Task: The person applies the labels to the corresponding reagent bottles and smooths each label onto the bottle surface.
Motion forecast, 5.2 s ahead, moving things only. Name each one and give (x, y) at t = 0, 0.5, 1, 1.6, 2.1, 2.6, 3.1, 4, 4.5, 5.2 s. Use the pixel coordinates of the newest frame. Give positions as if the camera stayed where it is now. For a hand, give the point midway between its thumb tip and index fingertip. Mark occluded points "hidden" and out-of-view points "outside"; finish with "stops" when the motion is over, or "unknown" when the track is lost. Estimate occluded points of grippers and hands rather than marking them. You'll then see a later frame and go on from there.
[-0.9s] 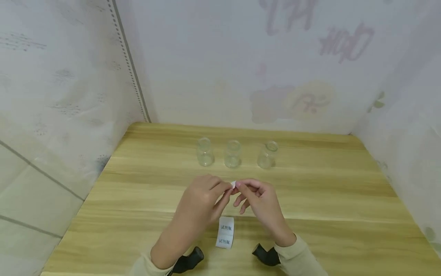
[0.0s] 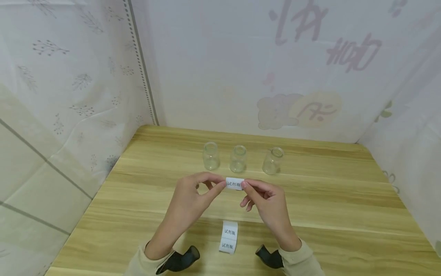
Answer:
white printed label: (235, 184) (232, 182) (217, 159) (210, 161) stops
left hand: (221, 185) (220, 184) (207, 164) (200, 165) stops
right hand: (237, 185) (234, 184) (216, 163) (209, 164) stops

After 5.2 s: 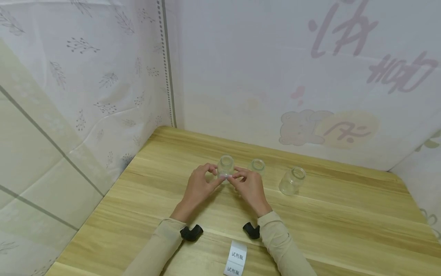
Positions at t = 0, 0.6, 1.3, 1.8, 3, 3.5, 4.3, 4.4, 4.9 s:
white printed label: (237, 255) (237, 255) (237, 255) (237, 255) (237, 255) (237, 255) (237, 255) (237, 255) (253, 216)
white printed label: (233, 271) (233, 271) (233, 271) (233, 271) (233, 271) (233, 271) (233, 271) (233, 271) (250, 231)
white label backing strip: (236, 258) (236, 258) (236, 258) (236, 258) (236, 258) (236, 258) (236, 258) (236, 258) (251, 218)
left hand: (214, 178) (212, 181) (211, 181) (207, 179) (210, 181) (208, 181) (222, 225) (229, 240) (242, 215)
right hand: (224, 180) (224, 182) (227, 179) (226, 176) (224, 173) (227, 172) (242, 205) (245, 211) (255, 205)

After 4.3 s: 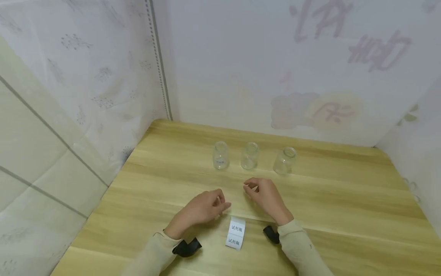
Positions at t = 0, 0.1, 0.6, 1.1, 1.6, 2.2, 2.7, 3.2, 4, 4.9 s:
white printed label: (236, 228) (236, 228) (247, 191) (253, 178) (252, 178) (254, 182) (254, 183) (245, 179) (239, 175) (241, 174)
white printed label: (234, 242) (234, 242) (245, 204) (251, 193) (251, 192) (250, 194) (249, 194) (246, 195) (246, 198) (230, 229)
white label backing strip: (236, 232) (236, 232) (246, 193) (252, 179) (253, 181) (253, 187) (251, 189) (248, 189) (247, 189) (224, 226)
left hand: (221, 205) (228, 217) (237, 191) (240, 181) (248, 187) (247, 189) (247, 187) (241, 180) (231, 172) (232, 174)
right hand: (239, 186) (242, 191) (249, 182) (253, 190) (251, 190) (250, 192) (249, 191) (247, 193) (246, 195) (242, 186)

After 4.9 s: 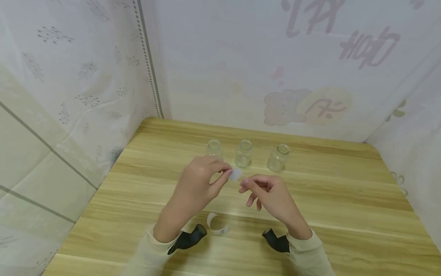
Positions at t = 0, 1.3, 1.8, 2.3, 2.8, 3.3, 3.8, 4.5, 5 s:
white printed label: (235, 174) (251, 172) (249, 172) (248, 169) (248, 148) (246, 157) (246, 162) stops
left hand: (226, 174) (236, 173) (237, 172) (236, 171) (238, 150) (236, 159) (236, 163) stops
right hand: (236, 186) (254, 174) (253, 175) (252, 172) (248, 152) (245, 159) (244, 163) stops

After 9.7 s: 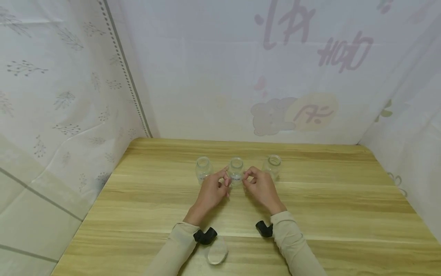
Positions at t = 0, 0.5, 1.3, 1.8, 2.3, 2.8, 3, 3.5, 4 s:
white printed label: hidden hidden hidden (235, 222) (235, 204) (240, 206) (242, 207) (242, 206) (245, 204)
white label backing strip: (217, 254) (217, 254) (223, 258) (223, 220) (228, 198) (239, 198) (242, 200) (243, 199) (247, 194)
left hand: (222, 186) (223, 183) (214, 267) (227, 220) (217, 188) (227, 201) (231, 201) (231, 203) (231, 210)
right hand: (238, 181) (238, 181) (241, 199) (228, 222) (232, 211) (242, 202) (246, 199) (247, 199) (249, 195)

